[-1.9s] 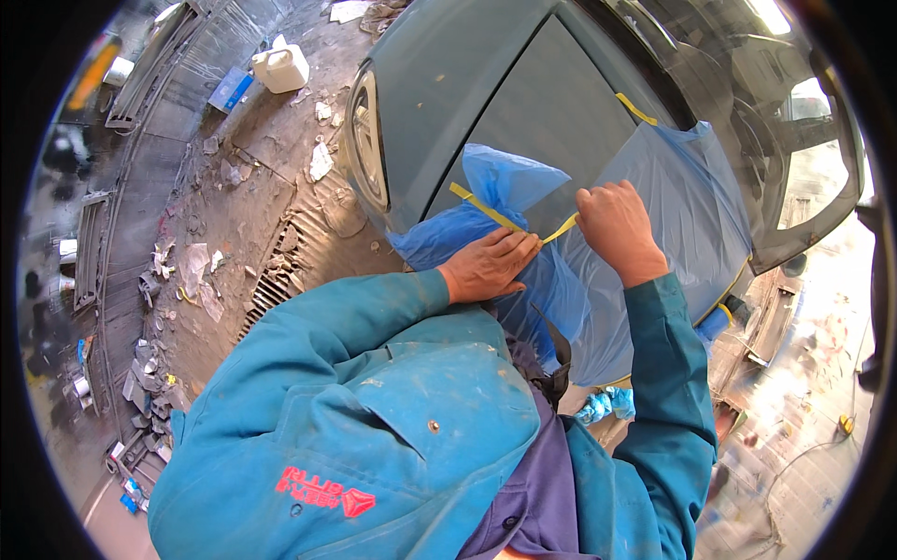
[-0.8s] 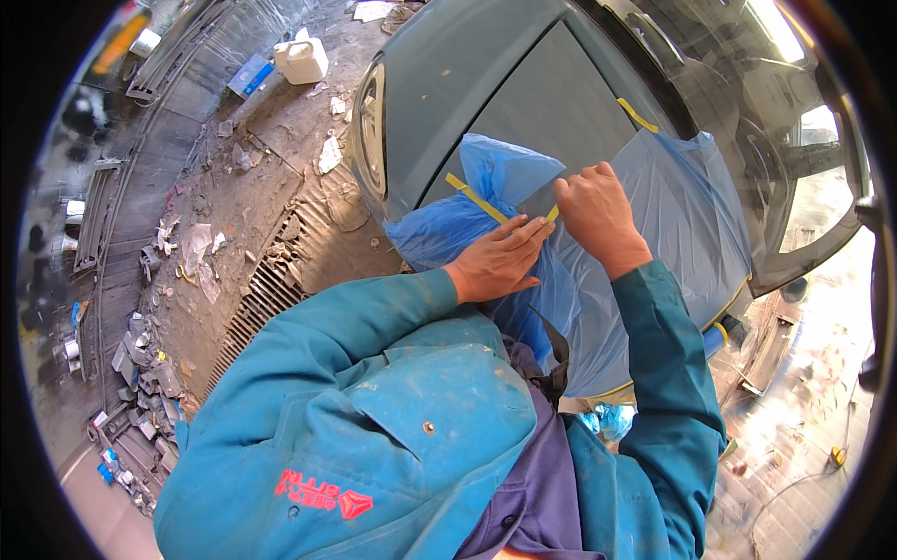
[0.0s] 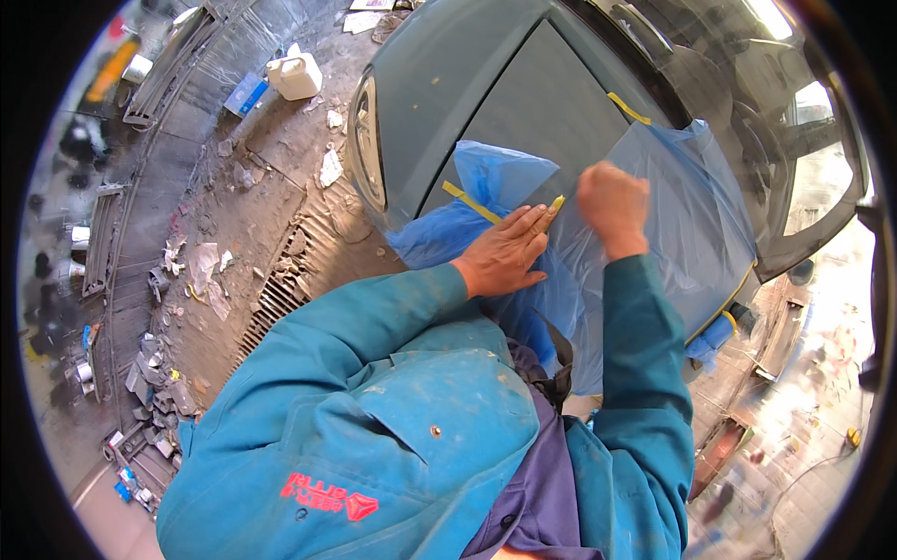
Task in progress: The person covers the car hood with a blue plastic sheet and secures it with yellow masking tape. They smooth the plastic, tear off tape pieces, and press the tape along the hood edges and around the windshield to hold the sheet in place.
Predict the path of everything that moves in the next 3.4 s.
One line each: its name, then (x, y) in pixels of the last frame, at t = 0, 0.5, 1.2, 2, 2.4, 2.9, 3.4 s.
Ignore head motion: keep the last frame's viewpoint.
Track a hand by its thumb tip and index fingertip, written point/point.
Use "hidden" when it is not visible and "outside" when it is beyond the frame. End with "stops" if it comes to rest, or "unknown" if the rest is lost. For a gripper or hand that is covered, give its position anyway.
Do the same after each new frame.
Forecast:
yellow masking tape roll: (605, 249) (616, 315) hidden hidden hidden hidden (485, 490)
left hand: (541, 275)/(543, 235) (547, 248)/(561, 204) (368, 261)/(380, 236) (401, 327)/(431, 324) (527, 299)/(566, 282) (576, 352)/(597, 344) (631, 379)/(644, 366)
right hand: (594, 174)/(601, 183) (613, 320)/(604, 330) (443, 397)/(440, 399) (370, 432)/(359, 431) (393, 442)/(382, 438) (420, 444)/(408, 443) (502, 492)/(491, 487)

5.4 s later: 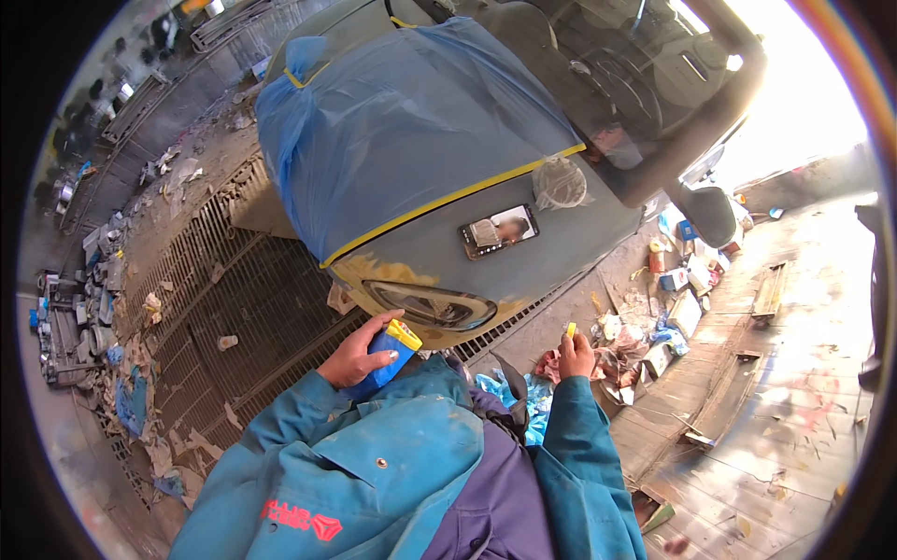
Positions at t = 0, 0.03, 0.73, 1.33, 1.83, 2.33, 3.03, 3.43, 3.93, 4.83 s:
yellow masking tape roll: (572, 332) (574, 330) (608, 145) (509, 120) stops
blue masking film roll with yellow taped edge: (385, 356) (388, 351) (428, 332) (482, 371) (532, 313) (547, 321) (556, 331) (610, 301) (638, 264) (590, 257)
left hand: (392, 361)/(401, 316) (396, 357)/(406, 310) (428, 342)/(425, 295) (487, 376)/(446, 336) (543, 330)/(516, 280) (551, 322)/(537, 292) (532, 305)/(530, 302) (570, 253)/(567, 249) (634, 205)/(617, 163) (592, 285)/(578, 261)
right hand: (563, 338)/(564, 342) (566, 335)/(567, 339) (602, 172)/(601, 158) (527, 126)/(514, 118) (564, 308)/(550, 272) (556, 330)/(551, 311) (549, 326)/(554, 317) (586, 292)/(590, 274) (636, 259)/(628, 257) (632, 235)/(626, 231)

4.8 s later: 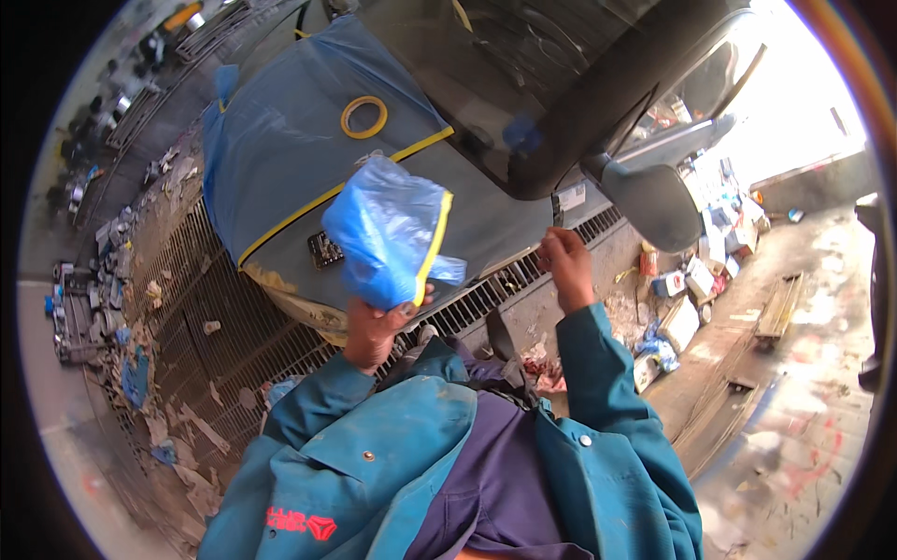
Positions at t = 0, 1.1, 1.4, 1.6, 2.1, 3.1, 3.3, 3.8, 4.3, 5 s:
blue masking film roll with yellow taped edge: (388, 273) (398, 409) (407, 396) (402, 402) (396, 413) (371, 430) (378, 422) (413, 391) (468, 346) (451, 368)
black tape strip: (556, 213) (559, 262) (550, 279) (548, 282) (543, 258) (530, 267) (540, 300) (578, 350) (608, 394) (594, 383)
left hand: (410, 304)/(411, 273) (424, 418)/(397, 399) (439, 406)/(409, 387) (432, 410)/(404, 392) (424, 420)/(397, 403) (397, 436)/(381, 420) (406, 427)/(385, 411) (442, 400)/(413, 381) (493, 363)/(471, 335) (478, 381)/(452, 354)
right hand: (547, 234)/(545, 229) (565, 292)/(572, 302) (560, 323)/(563, 325) (564, 332)/(566, 335) (557, 271)/(566, 275) (522, 268)/(522, 263) (543, 309)/(543, 304) (572, 399)/(578, 397) (614, 384)/(636, 383) (604, 381)/(597, 381)

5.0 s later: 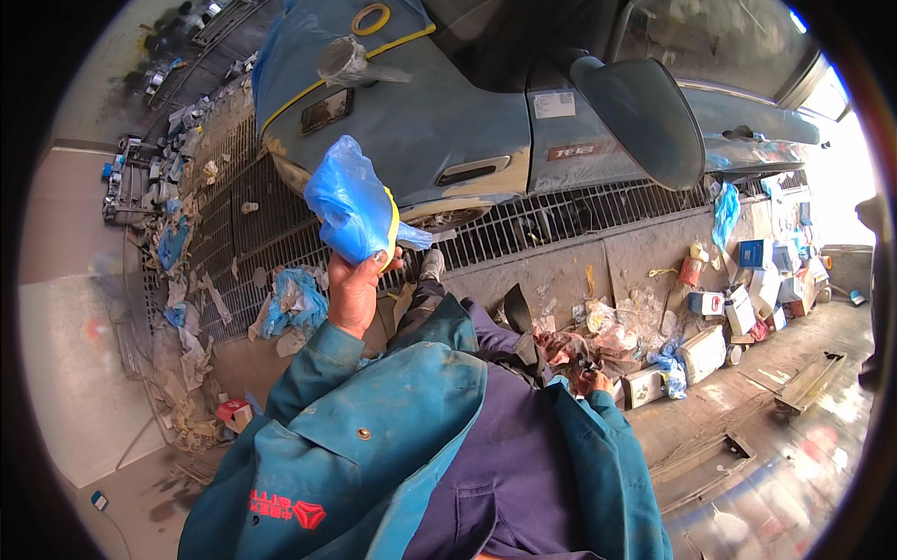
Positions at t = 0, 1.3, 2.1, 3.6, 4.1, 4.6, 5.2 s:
blue masking film roll with yellow taped edge: (360, 234) (409, 220) (377, 166) outside outside outside (417, 170)
left hand: (379, 254)/(374, 227) (403, 240)/(429, 210) (356, 171)/(392, 159) outside outside outside (404, 137)/(424, 82)
right hand: (592, 371)/(584, 368) (518, 229)/(502, 232) (478, 178)/(477, 179) (579, 4)/(571, 16) (592, 49)/(587, 56) (591, 110)/(583, 114) (601, 155)/(590, 152)

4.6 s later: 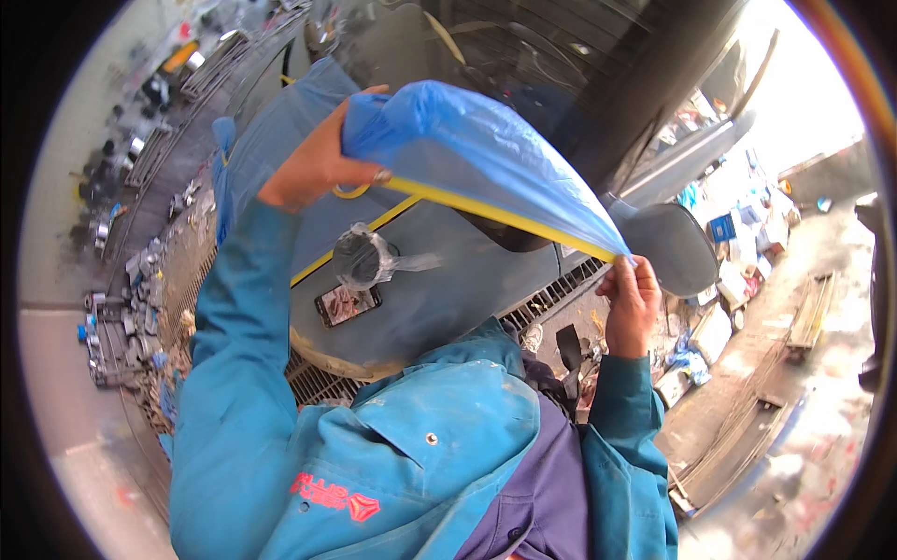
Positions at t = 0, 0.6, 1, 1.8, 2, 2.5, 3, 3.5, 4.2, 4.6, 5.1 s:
blue masking film roll with yellow taped edge: (378, 132) (472, 342) (494, 349) (448, 280) (425, 254) (420, 234) (415, 238) (422, 239) (421, 235) (421, 234) (428, 252)
left hand: (385, 175)/(388, 93) (465, 331)/(482, 286) (479, 330)/(492, 309) (467, 283)/(412, 239) (456, 270)/(400, 218) (443, 262)/(400, 206) (438, 261)/(403, 213) (443, 262)/(403, 213) (443, 257)/(402, 210) (442, 258)/(405, 212) (450, 276)/(410, 229)
right hand: (624, 256)/(616, 260) (605, 249)/(595, 248) (616, 240)/(604, 235) (614, 253)/(622, 243) (598, 230)/(613, 218) (573, 208)/(586, 196) (574, 204)/(591, 196) (533, 255)/(539, 248) (554, 234)/(547, 238) (551, 234)/(540, 234) (547, 232)/(540, 239)

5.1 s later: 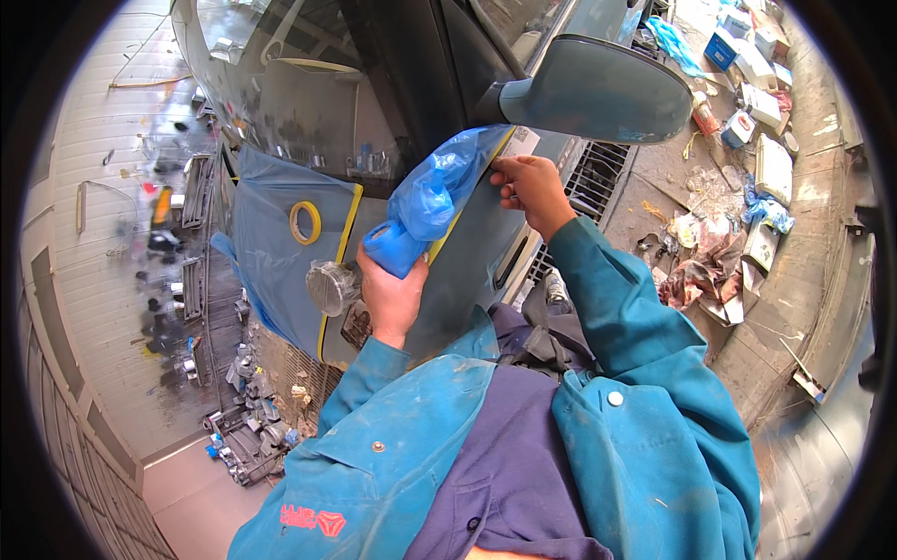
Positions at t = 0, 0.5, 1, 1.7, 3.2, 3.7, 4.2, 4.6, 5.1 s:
blue masking film roll with yellow taped edge: (392, 246) (396, 249) (387, 246) (375, 239) (379, 241) (375, 234) (382, 240) (384, 237) (379, 223)
left hand: (422, 256)/(369, 237) (426, 260)/(374, 242) (419, 253)/(366, 236) (405, 249)/(351, 233) (408, 250)/(355, 235) (402, 242)/(351, 227) (411, 248)/(360, 232) (409, 246)/(365, 233) (402, 233)/(354, 218)
right hand: (497, 159)/(494, 170) (498, 159)/(494, 165) (496, 162)/(492, 173) (494, 161)/(497, 159) (492, 159)/(498, 160) (492, 163)/(507, 165) (486, 181)/(494, 178) (484, 183)/(495, 178) (478, 189)/(497, 180)

